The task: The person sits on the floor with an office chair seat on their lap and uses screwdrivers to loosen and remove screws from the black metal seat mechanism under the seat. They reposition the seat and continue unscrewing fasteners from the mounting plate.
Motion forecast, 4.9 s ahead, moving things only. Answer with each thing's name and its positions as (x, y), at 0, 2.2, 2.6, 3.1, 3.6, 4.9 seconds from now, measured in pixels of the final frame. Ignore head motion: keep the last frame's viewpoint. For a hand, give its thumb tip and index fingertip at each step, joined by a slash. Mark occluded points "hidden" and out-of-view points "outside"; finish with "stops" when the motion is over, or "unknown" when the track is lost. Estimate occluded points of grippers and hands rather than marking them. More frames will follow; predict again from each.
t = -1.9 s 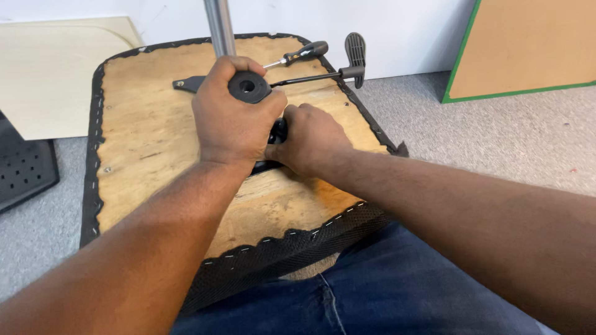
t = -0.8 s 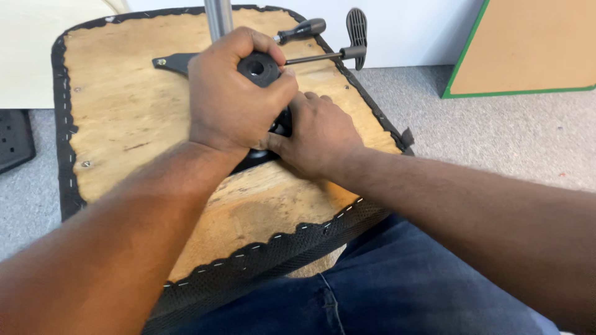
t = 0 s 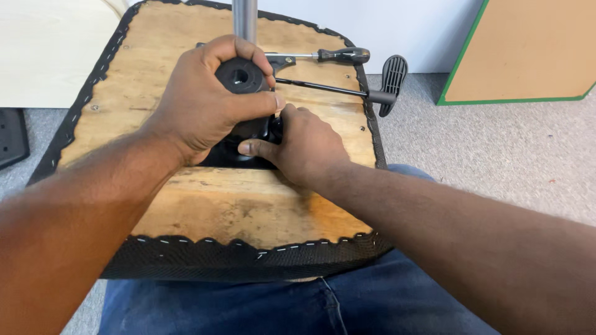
office chair seat with plywood underside: (228, 140) (253, 144) stops
black cylindrical tension knob: (242, 86) (270, 99) (272, 99) (266, 101) (266, 101) (273, 101)
left hand: (277, 101)/(267, 75) (323, 20)/(297, 73) (322, 25)/(297, 73) (314, 15)/(290, 72) (302, 24)/(292, 65) (316, 11)/(295, 70)
right hand: (239, 150)/(281, 129) outside outside outside outside outside

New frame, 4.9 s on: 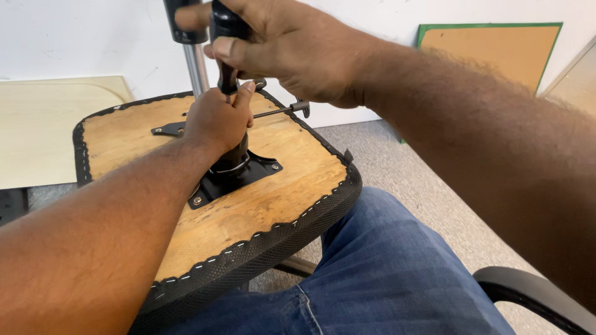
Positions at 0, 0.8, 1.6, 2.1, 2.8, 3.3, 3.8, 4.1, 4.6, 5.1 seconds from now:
black-handled screwdriver: (227, 56) (229, 65) (214, 63) (251, 49) (242, 37) (235, 41) (217, 48) (233, 50) (226, 62) (251, 64)
right hand: (203, 23)/(204, 29) (219, 29)/(226, 35) (215, 28)/(216, 31) (237, 29)/(251, 28) (242, 31)/outside (235, 20)/outside (222, 33)/(213, 4) (227, 21)/(231, 16) (230, 31)/(237, 39) (268, 34)/(267, 45)

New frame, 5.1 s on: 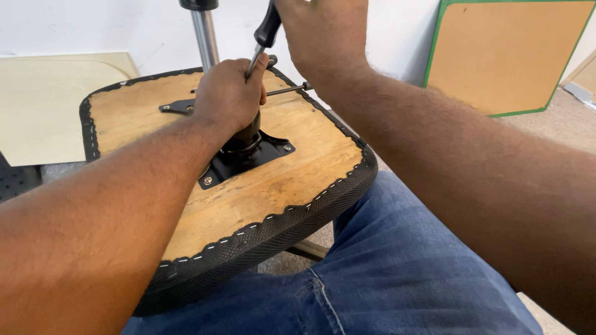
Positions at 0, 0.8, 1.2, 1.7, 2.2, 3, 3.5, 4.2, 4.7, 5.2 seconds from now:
black-handled screwdriver: (266, 32) (256, 20) (242, 11) (256, 14) (254, 17) (251, 17) (243, 18) (253, 16) stops
right hand: outside/(284, 10) outside outside outside (271, 3)/outside (278, 7)/(291, 10) (265, 11)/outside (272, 2)/(278, 10) (279, 6)/(290, 15) outside

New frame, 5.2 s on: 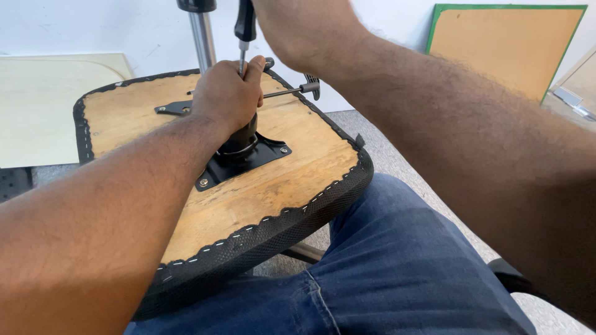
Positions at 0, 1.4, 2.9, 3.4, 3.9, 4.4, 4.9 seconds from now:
black-handled screwdriver: (246, 26) (245, 29) (239, 35) (256, 19) (247, 13) (253, 23) (239, 24)
left hand: (263, 61)/(258, 105) (262, 64)/(256, 107) (259, 61)/(256, 108) (260, 65)/(251, 107) (252, 86)/(244, 100) (251, 81)/(242, 98) (247, 86)/(240, 97)
right hand: (274, 6)/(277, 9) outside/(258, 1) (268, 12)/(274, 8) outside outside (246, 5)/outside (220, 1)/outside

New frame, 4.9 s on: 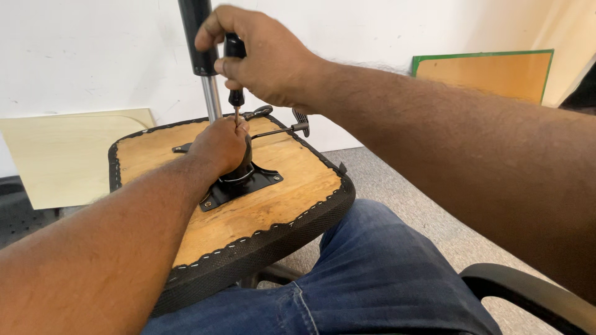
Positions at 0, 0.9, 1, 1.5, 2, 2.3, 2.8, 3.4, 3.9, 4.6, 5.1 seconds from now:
right hand: (222, 68)/(205, 42) (228, 71)/(211, 31) (241, 78)/(218, 45) (238, 70)/(212, 45) (236, 61)/(232, 46) (224, 56)/(209, 43) (224, 61)/(226, 44) (234, 64)/(223, 41) (227, 53)/(224, 30) (234, 61)/(235, 51) (221, 44)/(214, 22)

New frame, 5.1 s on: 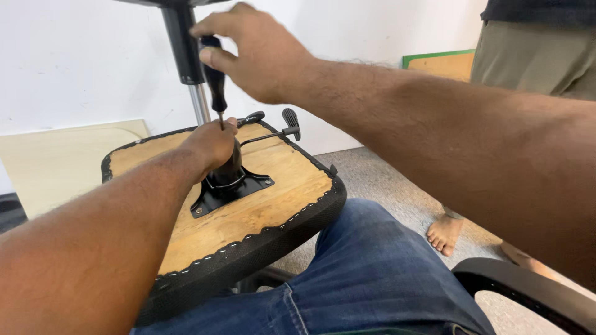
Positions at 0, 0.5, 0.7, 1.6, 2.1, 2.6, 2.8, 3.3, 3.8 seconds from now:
black-handled screwdriver: (215, 82) (213, 100) (218, 87) (210, 86) (214, 78) (221, 83) (218, 90) (206, 87) (204, 78)
right hand: (201, 48)/(194, 28) (186, 65)/(178, 54) (186, 64)/(191, 50) (183, 57)/(161, 27) (202, 45)/(196, 29) (216, 59)/(209, 45) (203, 65)/(184, 43) (208, 83)/(170, 44) (203, 68)/(181, 32)

